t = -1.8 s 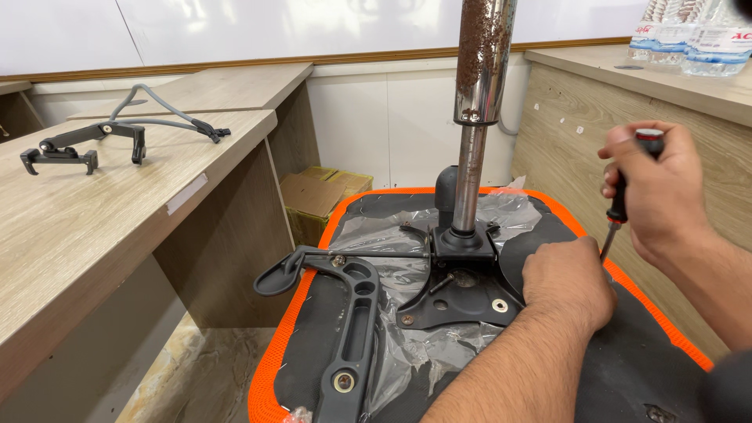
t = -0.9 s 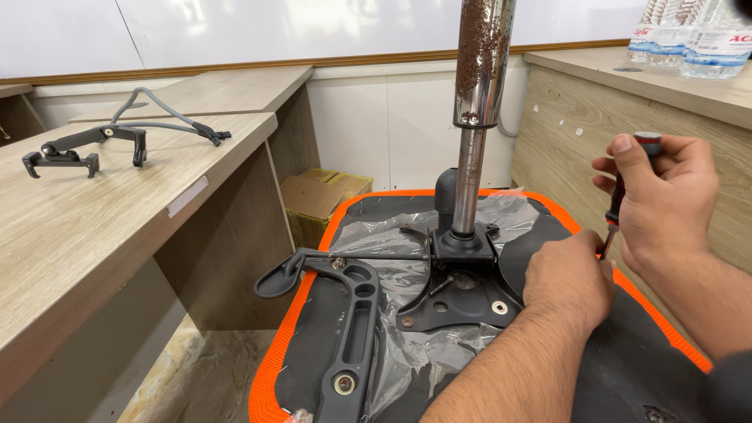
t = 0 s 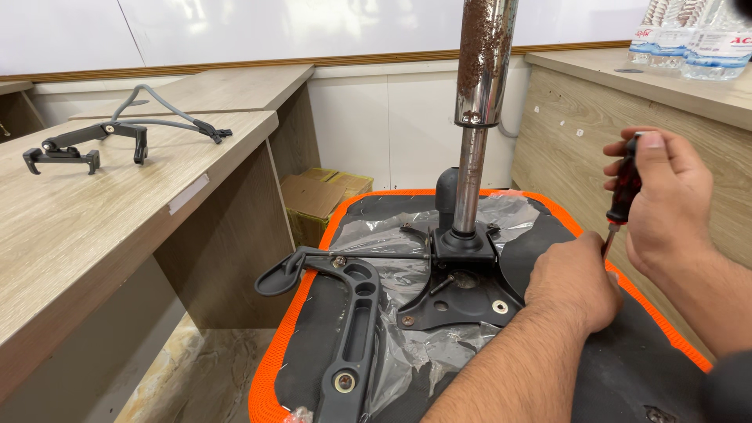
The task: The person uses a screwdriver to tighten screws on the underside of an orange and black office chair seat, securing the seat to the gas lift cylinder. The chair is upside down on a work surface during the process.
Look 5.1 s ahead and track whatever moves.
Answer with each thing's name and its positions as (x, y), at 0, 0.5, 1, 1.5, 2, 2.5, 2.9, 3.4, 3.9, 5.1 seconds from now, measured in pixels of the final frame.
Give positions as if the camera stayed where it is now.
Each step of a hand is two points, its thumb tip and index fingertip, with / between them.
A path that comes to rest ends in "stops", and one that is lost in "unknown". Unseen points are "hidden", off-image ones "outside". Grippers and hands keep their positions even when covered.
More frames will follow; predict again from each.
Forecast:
red and black screwdriver: (622, 202) (625, 203) (624, 206) (620, 199) (632, 204) (632, 207) (619, 201) (613, 204) (613, 201) (634, 180)
left hand: (614, 283)/(594, 261) (603, 284)/(593, 259) (597, 289)/(594, 260) (603, 277)/(592, 261) (599, 275)/(597, 269) (592, 275)/(593, 266) (597, 272)/(592, 261) (595, 275)/(592, 258) (598, 256)/(597, 249) (676, 183)/(620, 176)
right hand: (648, 139)/(631, 136) (670, 134)/(631, 134) (633, 139)/(658, 142) (621, 178)/(631, 176) (610, 202)/(606, 204) (605, 203)/(610, 209) (597, 205)/(613, 207) (622, 200)/(601, 198) (609, 198)/(613, 194) (605, 211)/(639, 203)

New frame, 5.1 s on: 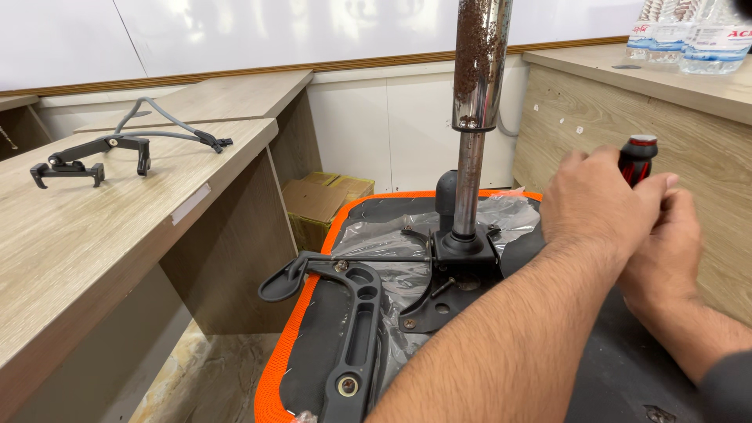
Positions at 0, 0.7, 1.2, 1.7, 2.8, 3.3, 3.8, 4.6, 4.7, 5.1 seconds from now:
red and black screwdriver: (630, 179) (631, 177) (633, 171) (633, 167) (613, 205) (621, 193) (610, 205) (618, 210) stops
left hand: (671, 181)/(615, 175) (670, 180)/(604, 174) (654, 175)/(615, 175) (658, 171)/(616, 191) (629, 174)/(597, 161) (648, 161)/(601, 157) (629, 159)/(597, 152) (596, 235)/(570, 205) (588, 264)/(573, 235) (600, 311)/(601, 287)
right hand: (602, 209)/(637, 201) (597, 215)/(626, 205) (598, 218)/(615, 199) (598, 216)/(610, 203) (582, 211)/(579, 194) (597, 184)/(596, 185) (595, 178)/(591, 171) (594, 140)/(615, 168) (597, 141)/(610, 164) (596, 141)/(620, 171)

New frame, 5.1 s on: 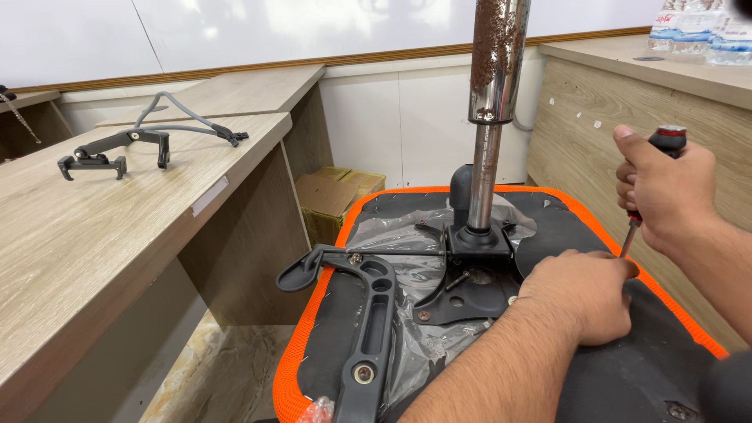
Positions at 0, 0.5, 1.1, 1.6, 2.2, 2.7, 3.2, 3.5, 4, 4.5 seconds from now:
left hand: (621, 307)/(621, 282) (628, 303)/(611, 294) (627, 304)/(614, 291) (625, 303)/(612, 294) stops
right hand: (619, 133)/(644, 164) (631, 117)/(608, 148) (611, 124)/(635, 150) (622, 121)/(612, 150) (616, 126)/(642, 149) (609, 120)/(612, 152) (612, 126)/(648, 153) (607, 121)/(635, 147) (610, 129)/(642, 158) (610, 129)/(640, 149)

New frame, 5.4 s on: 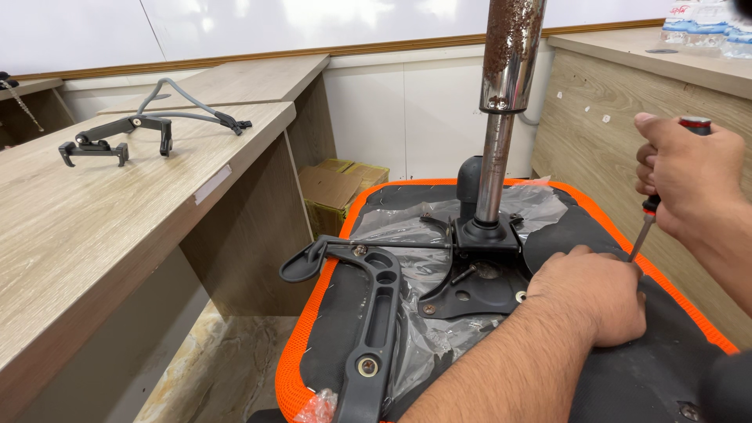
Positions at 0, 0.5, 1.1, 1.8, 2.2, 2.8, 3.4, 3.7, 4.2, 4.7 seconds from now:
red and black screwdriver: (656, 197) (650, 196) (650, 196) (653, 197) (654, 197) (654, 198) (655, 196) (658, 198) (642, 197) (640, 197)
right hand: (639, 118)/(659, 137) (624, 130)/(616, 142) (624, 122)/(652, 139) (627, 117)/(661, 147) (630, 119)/(667, 143) (635, 121)/(658, 141) (635, 115)/(668, 143) (638, 118)/(666, 143) (610, 125)/(653, 151) (600, 125)/(637, 148)

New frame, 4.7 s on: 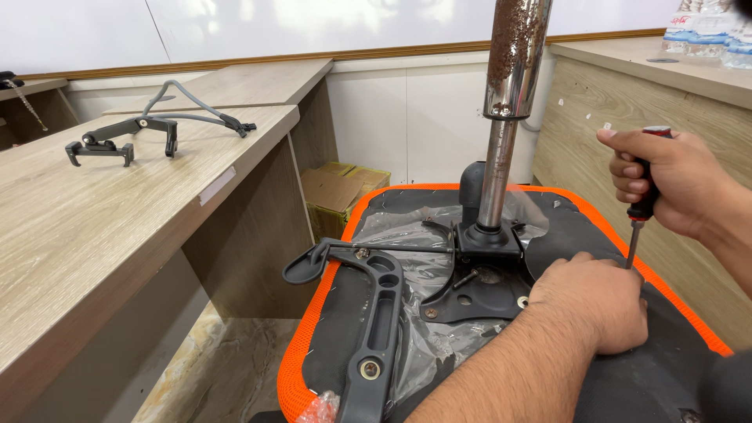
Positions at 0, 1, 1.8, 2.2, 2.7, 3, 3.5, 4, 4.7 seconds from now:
red and black screwdriver: (642, 204) (643, 202) (613, 190) (531, 195) (503, 202) stops
left hand: (640, 309)/(622, 297) (633, 305)/(614, 295) (530, 227)/(523, 227) (506, 228)/(497, 223) (493, 267)/(491, 255) (487, 265)/(481, 254) (488, 261)/(482, 252) stops
right hand: (602, 133)/(638, 156) (618, 129)/(647, 155) (572, 127)/(590, 146) (528, 104)/(534, 141) (483, 170)/(478, 188) (472, 201)/(494, 180) (487, 190)/(493, 181) (490, 196)/(520, 153) (475, 204)/(490, 181)

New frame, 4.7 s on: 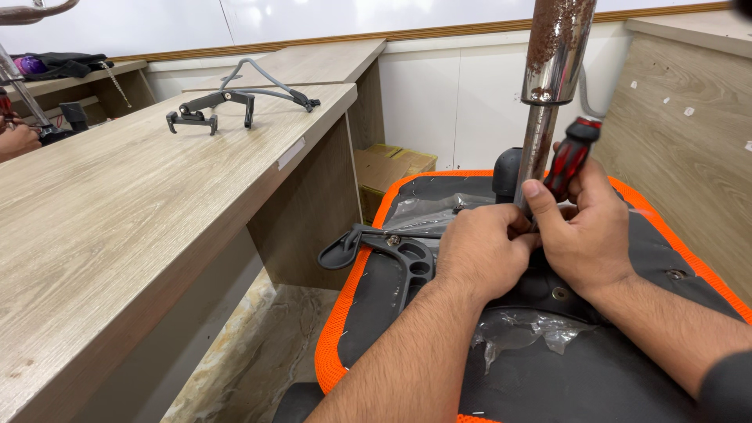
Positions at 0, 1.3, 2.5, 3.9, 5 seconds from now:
red and black screwdriver: (555, 188) (548, 192) (595, 181) (579, 225) (650, 214)
left hand: (537, 239)/(528, 237) (518, 222)/(516, 211) (504, 252)/(503, 241) (522, 217)/(522, 208) (496, 219)/(493, 212)
right hand: (530, 185)/(547, 163) (538, 184)/(555, 171) (604, 159)/(622, 157) (549, 179)/(549, 198) (720, 205)/(674, 202)

